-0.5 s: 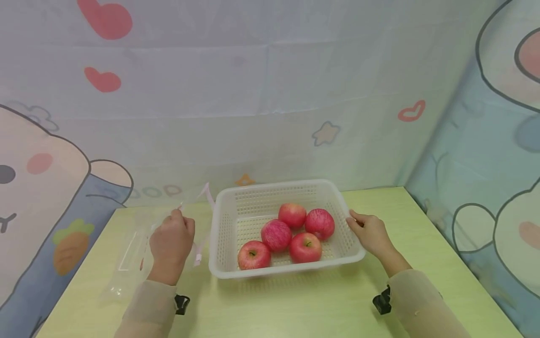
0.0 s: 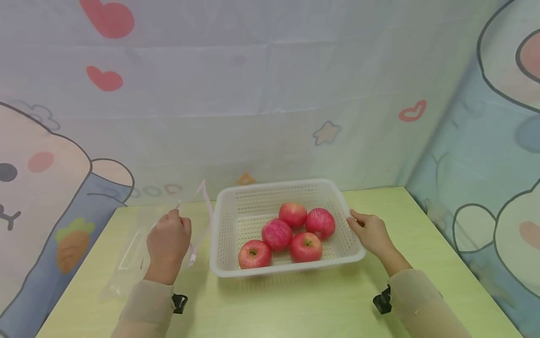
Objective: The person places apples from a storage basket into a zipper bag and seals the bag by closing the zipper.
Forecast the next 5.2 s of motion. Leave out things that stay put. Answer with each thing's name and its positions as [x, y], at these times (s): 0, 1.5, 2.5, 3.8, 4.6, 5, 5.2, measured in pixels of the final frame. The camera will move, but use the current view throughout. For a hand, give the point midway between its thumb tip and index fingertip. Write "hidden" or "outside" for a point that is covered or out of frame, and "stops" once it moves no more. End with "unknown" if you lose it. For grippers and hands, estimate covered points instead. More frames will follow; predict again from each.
clear zipper bag with pink seal: [154, 244] [162, 242] [167, 240] [171, 238] stops
left hand: [181, 215] [186, 210] [193, 210] [198, 212] stops
right hand: [342, 211] [343, 212] [334, 218] [306, 236] [300, 238] stops

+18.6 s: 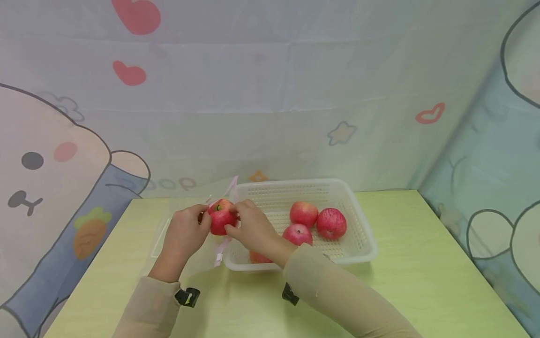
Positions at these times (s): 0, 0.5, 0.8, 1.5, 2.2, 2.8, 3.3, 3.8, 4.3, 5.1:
clear zipper bag with pink seal: [185, 233] [185, 233] [186, 233] [191, 237] [201, 241] stops
red apple with green stem: [222, 217] [220, 217] [221, 216] [208, 227] [201, 232] [196, 237] stops
left hand: [211, 210] [211, 208] [211, 208] [210, 207] [209, 207] [204, 205] [199, 203] [199, 206] stops
right hand: [229, 217] [226, 217] [226, 217] [226, 218] [233, 218] [238, 223] [244, 227] [249, 232] [252, 238] [255, 242]

